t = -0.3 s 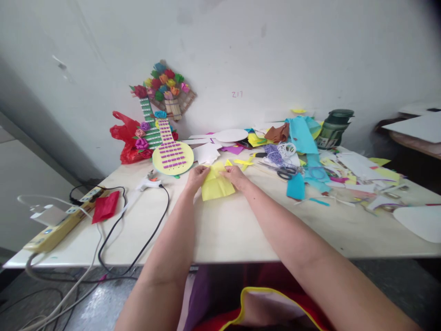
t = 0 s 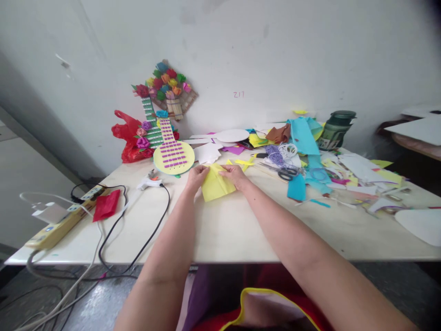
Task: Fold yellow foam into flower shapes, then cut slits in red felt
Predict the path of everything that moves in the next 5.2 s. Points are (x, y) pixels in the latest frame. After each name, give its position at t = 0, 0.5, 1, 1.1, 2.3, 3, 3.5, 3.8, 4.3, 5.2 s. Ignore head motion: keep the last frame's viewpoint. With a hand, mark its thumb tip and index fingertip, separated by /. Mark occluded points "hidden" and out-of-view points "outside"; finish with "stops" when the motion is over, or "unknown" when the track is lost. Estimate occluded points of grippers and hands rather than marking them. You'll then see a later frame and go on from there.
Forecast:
right hand: (218, 173)/(216, 169) (219, 173)/(216, 171) (224, 168)/(217, 171) (222, 167)/(217, 171) (219, 168)/(219, 174) (221, 166)/(221, 175) (215, 176)/(222, 179) (217, 176)/(220, 179) (216, 177)/(220, 179) (218, 172)/(222, 176)

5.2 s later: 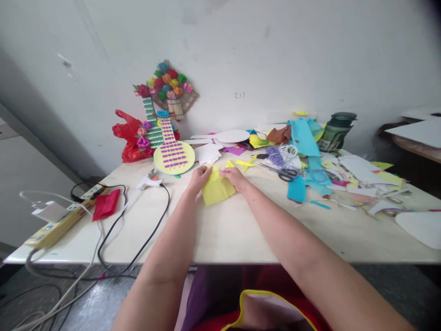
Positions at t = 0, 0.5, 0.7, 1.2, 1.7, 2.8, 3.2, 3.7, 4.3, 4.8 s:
yellow craft sheet: (217, 188) (216, 186) (217, 186) (216, 185) (215, 177) (217, 181) stops
right hand: (218, 173)/(222, 176) (218, 173)/(220, 175) (218, 174)/(220, 175) (218, 172)/(220, 175) (217, 172)/(218, 171) (220, 174)/(221, 174) (219, 173)/(219, 172) (222, 173)/(216, 169) (223, 176)/(215, 173) (224, 177)/(214, 175)

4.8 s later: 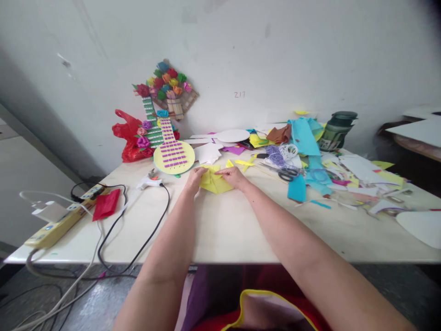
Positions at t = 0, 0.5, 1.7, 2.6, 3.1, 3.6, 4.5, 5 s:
left hand: (208, 170)/(206, 174) (212, 171)/(208, 176) (213, 169)/(208, 175) (212, 168)/(209, 173) (214, 169)/(213, 174) (216, 171)/(214, 174) (217, 174)/(215, 176) (215, 170)/(213, 174)
right hand: (224, 176)/(213, 174) (223, 177)/(213, 175) (218, 174)/(222, 177) (220, 170)/(224, 175) (218, 171)/(223, 176) (220, 167)/(223, 174) (219, 175)/(223, 178) (218, 174)/(222, 177)

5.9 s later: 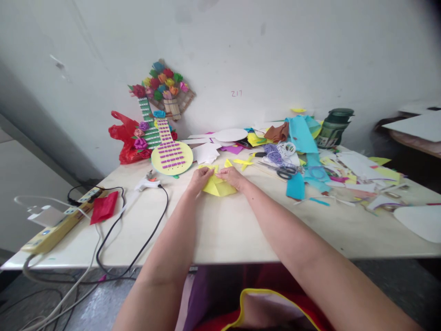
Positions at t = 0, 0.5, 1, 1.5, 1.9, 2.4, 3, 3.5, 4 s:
yellow craft sheet: (218, 184) (217, 181) (217, 180) (216, 178) (216, 177) (215, 169) (213, 174) (216, 176) (218, 176)
left hand: (215, 171)/(209, 177) (212, 168)/(207, 174) (211, 168)/(207, 174) (209, 165)/(206, 172) (209, 165)/(207, 171) (204, 161)/(202, 165) (210, 168)/(205, 172) (209, 172)/(206, 174) (210, 173)/(207, 175)
right hand: (216, 175)/(222, 179) (215, 175)/(220, 178) (216, 172)/(222, 177) (219, 168)/(223, 174) (221, 164)/(222, 171) (212, 170)/(214, 170) (216, 170)/(222, 174) (219, 170)/(222, 173) (221, 170)/(219, 169)

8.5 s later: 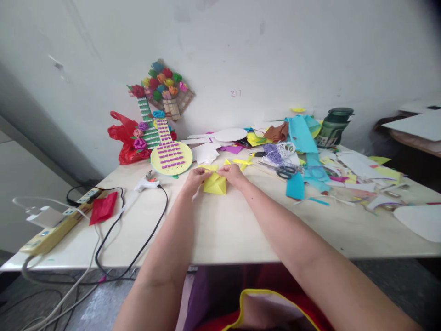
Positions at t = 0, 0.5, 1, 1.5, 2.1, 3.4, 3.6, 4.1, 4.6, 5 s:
left hand: (213, 173)/(209, 175) (214, 174)/(211, 175) (213, 173)/(210, 176) (213, 171)/(209, 178) (211, 168)/(206, 175) (210, 169)/(210, 164) (209, 169)/(208, 160) (215, 175)/(213, 167) stops

